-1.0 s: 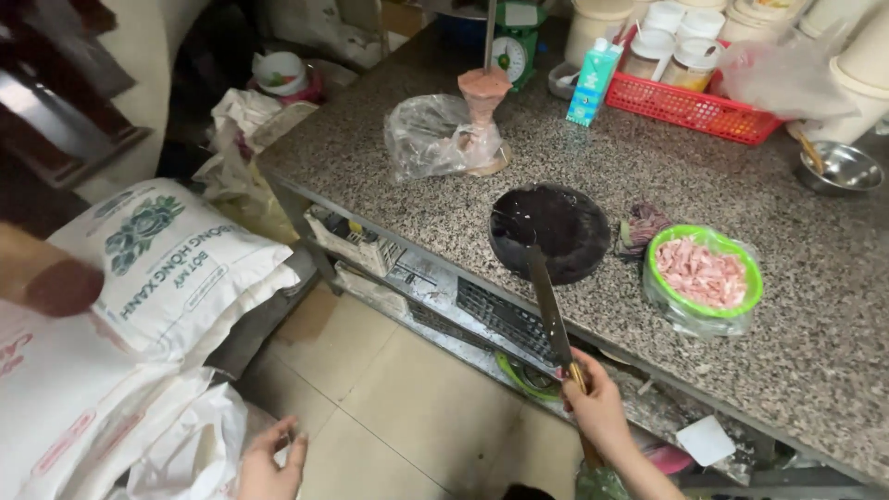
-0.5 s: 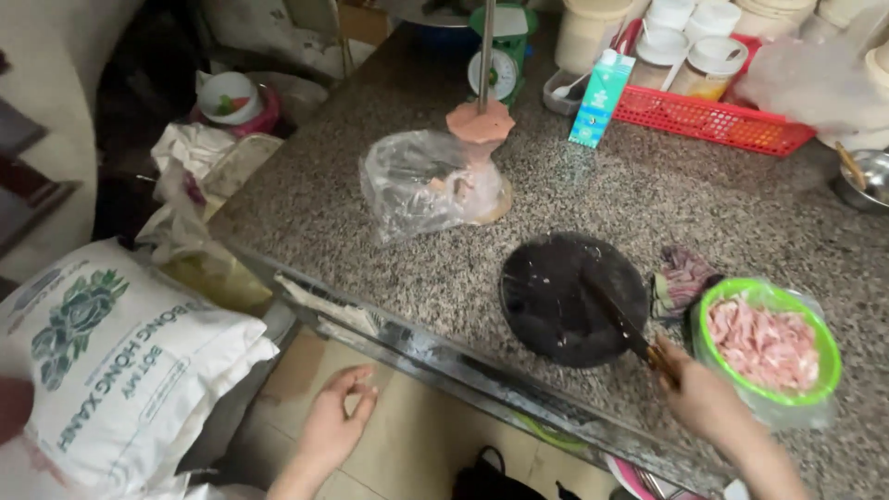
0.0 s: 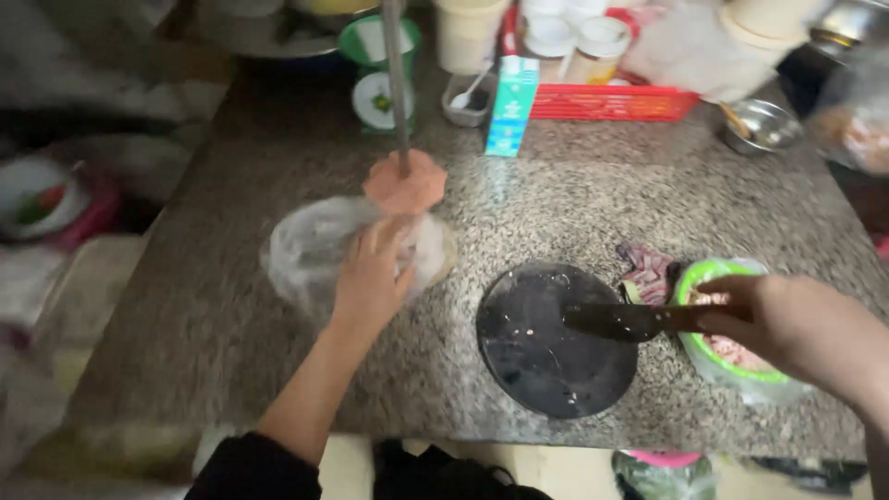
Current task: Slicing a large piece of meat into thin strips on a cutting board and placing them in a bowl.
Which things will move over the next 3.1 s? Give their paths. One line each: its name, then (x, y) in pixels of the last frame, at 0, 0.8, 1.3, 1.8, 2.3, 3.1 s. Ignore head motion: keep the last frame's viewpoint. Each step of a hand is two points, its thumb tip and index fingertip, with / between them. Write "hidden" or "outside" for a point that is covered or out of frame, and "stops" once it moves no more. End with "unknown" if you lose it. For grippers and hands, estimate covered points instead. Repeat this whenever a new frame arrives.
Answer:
kitchen knife: (646, 321) (593, 279) (594, 280) (581, 275) (591, 282) (629, 375)
large pink piece of meat: (404, 182) (416, 172) (414, 171) (412, 167) (394, 90) (573, 95)
left hand: (410, 267)/(412, 220) (416, 212)/(424, 185) (396, 194)/(419, 174) (405, 169)/(415, 175) (399, 53)/(393, 46) (547, 63)/(532, 39)
right hand: (694, 325)/(698, 310) (633, 239)/(642, 248) (646, 232)/(650, 241) (612, 222)/(620, 228) (624, 228)/(631, 231) (685, 415)/(682, 413)

